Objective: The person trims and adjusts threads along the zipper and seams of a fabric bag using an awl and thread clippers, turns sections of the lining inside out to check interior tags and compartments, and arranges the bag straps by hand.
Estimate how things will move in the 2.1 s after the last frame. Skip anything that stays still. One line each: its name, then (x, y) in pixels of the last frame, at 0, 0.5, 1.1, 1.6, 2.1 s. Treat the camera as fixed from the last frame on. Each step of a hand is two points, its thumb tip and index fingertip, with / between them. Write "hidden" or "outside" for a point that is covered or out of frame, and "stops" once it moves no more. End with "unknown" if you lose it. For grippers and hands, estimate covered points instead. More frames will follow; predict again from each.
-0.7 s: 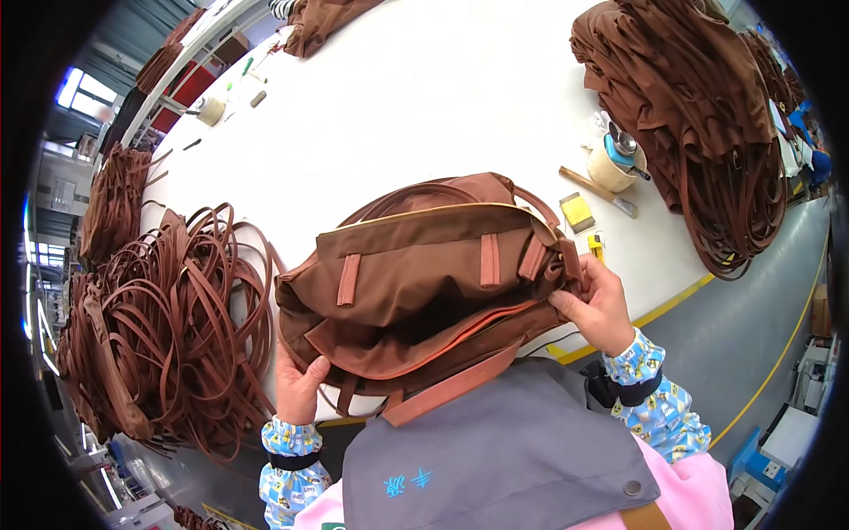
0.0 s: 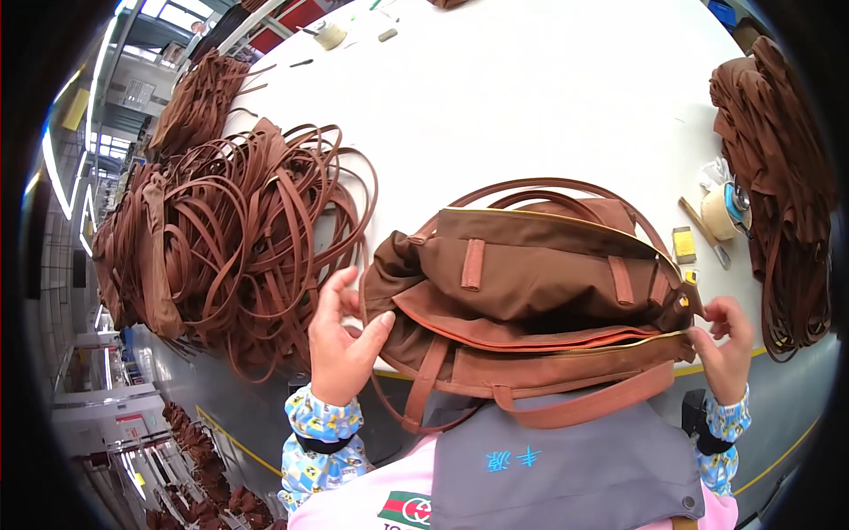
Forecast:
left hand: (380, 316)/(360, 277) (421, 395)/(427, 374) (437, 388)/(439, 381) (476, 404)/(470, 389) (467, 392)/(470, 388)
right hand: (695, 329)/(710, 314) (652, 378)/(642, 345) (638, 378)/(643, 361) stops

